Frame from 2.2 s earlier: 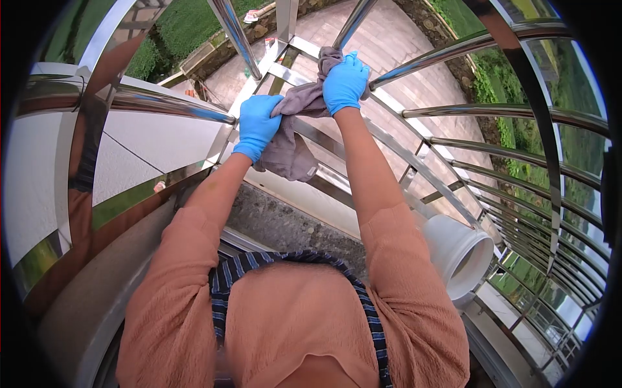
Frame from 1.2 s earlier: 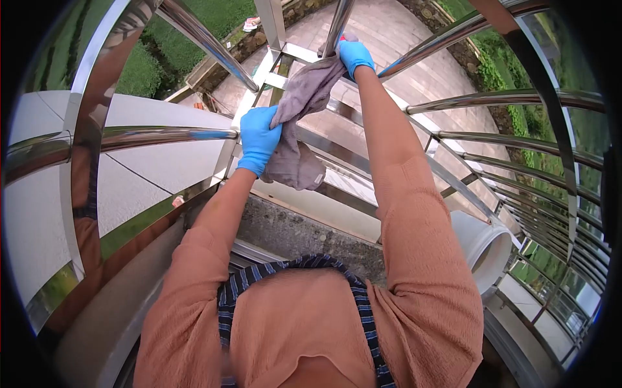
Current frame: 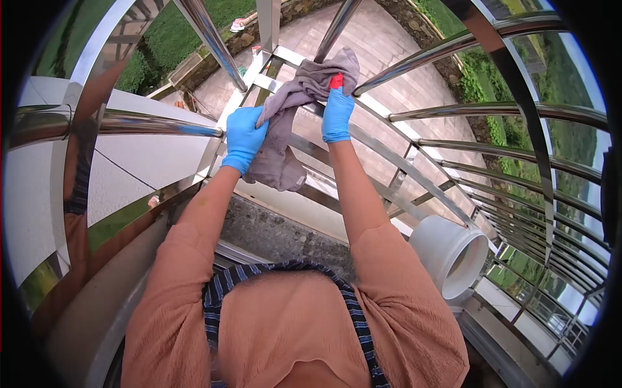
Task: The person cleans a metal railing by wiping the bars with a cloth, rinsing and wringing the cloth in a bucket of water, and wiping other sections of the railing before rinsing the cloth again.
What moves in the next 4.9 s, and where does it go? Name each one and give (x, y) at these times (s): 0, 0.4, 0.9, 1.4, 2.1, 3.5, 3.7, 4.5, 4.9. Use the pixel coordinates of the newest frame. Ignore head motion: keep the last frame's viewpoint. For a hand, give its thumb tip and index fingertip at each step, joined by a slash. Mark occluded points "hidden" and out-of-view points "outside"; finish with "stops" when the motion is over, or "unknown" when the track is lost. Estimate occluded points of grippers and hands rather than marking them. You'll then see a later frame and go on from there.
gray-purple cloth: (289, 100) (360, 121) (316, 122) (365, 110) (371, 96) (322, 127) (320, 129) (324, 135) (348, 165)
left hand: (266, 119)/(267, 110) (286, 133)/(287, 125) (285, 135)/(285, 127) (296, 133)/(288, 131) (313, 131)/(307, 130) (304, 139)/(295, 140) (303, 138)/(294, 141) (303, 140)/(298, 138) (296, 133)/(302, 124)
right hand: (340, 77)/(331, 79) (465, 115)/(450, 88) (350, 77)/(368, 80) (486, 64)/(471, 47) (450, 59)/(449, 44) (348, 90)/(362, 90) (353, 95)/(367, 92) (338, 140)/(339, 129) (395, 204)/(404, 193)

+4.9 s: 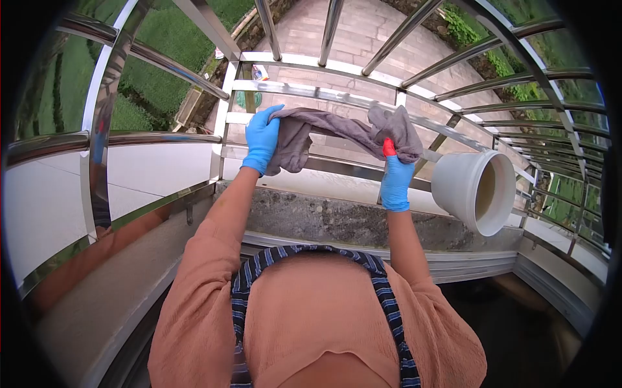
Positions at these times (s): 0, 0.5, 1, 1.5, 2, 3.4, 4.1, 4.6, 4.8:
gray-purple cloth: (330, 124) (334, 119) (324, 109) (331, 94) (337, 98) (336, 97) (348, 105) (346, 103) (338, 102)
left hand: (277, 115)/(280, 105) (261, 81)/(265, 70) (258, 57)/(256, 42) (314, 66)/(309, 37) (323, 69)/(315, 47) (313, 62)/(321, 52) (337, 84)/(338, 67) (329, 88)/(322, 66) (301, 78)/(300, 68)
right hand: (387, 144)/(395, 132) (393, 145)/(395, 145) (383, 130)/(389, 130) (382, 115)/(381, 126) (377, 116)/(380, 124) stops

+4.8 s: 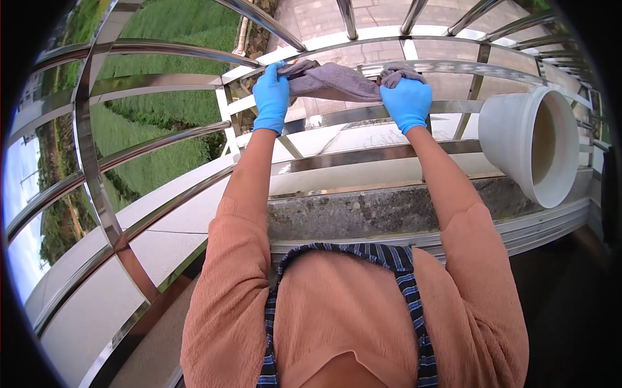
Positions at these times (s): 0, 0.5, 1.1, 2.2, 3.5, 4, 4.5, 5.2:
gray-purple cloth: (335, 82) (311, 82) (313, 99) (334, 98) (327, 100) (322, 101) (326, 100) (331, 98)
left hand: (285, 74)/(279, 65) (231, 66)/(219, 49) (234, 130)/(247, 108) (311, 63)/(298, 59) (302, 71)/(294, 49) (271, 57)/(271, 56) (288, 47)/(291, 49) (291, 45)/(282, 43)

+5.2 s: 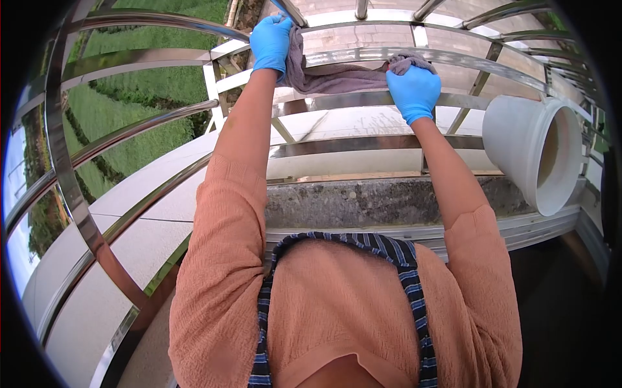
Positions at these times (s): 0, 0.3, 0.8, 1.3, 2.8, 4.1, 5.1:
gray-purple cloth: (332, 80) (332, 79) (334, 79) (332, 82) (332, 82) (310, 56) (316, 73)
left hand: (291, 20)/(281, 17) (298, 28)/(290, 21) (288, 18)/(285, 19) (308, 42)/(303, 38) (282, 112)/(283, 84) (240, 87)/(229, 69) (241, 86)/(230, 69)
right hand: (391, 67)/(399, 75) (394, 66)/(399, 76) (397, 67)/(401, 76) (391, 66)/(398, 73) (393, 69)/(403, 76) (362, 19)/(369, 8) (378, 62)/(381, 43)

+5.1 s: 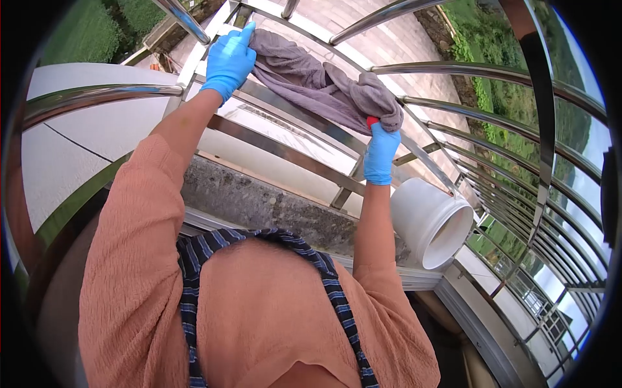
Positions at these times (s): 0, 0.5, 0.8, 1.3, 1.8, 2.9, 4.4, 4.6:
gray-purple cloth: (321, 87) (316, 77) (317, 77) (304, 69) (306, 70) (312, 84) (310, 74) (312, 70)
right hand: (370, 115)/(380, 103) (370, 67)/(386, 66) (363, 82)/(370, 84) (371, 33)/(374, 26) (364, 51)/(365, 49) (359, 105)/(366, 99) (366, 55)/(368, 49) (369, 52)/(372, 46)

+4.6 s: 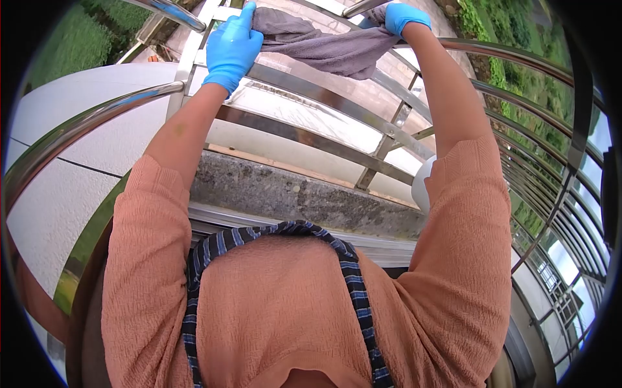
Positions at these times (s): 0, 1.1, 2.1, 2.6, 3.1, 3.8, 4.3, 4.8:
gray-purple cloth: (326, 47) (339, 69) (368, 69) (345, 69) (320, 70) (367, 69) (366, 71) (391, 88)
left hand: (254, 30)/(258, 3) (254, 32)/(259, 2) (306, 53)/(311, 35) unknown
right hand: (385, 24)/(388, 17) (393, 115)/(403, 95) (429, 77)/(436, 72) unknown

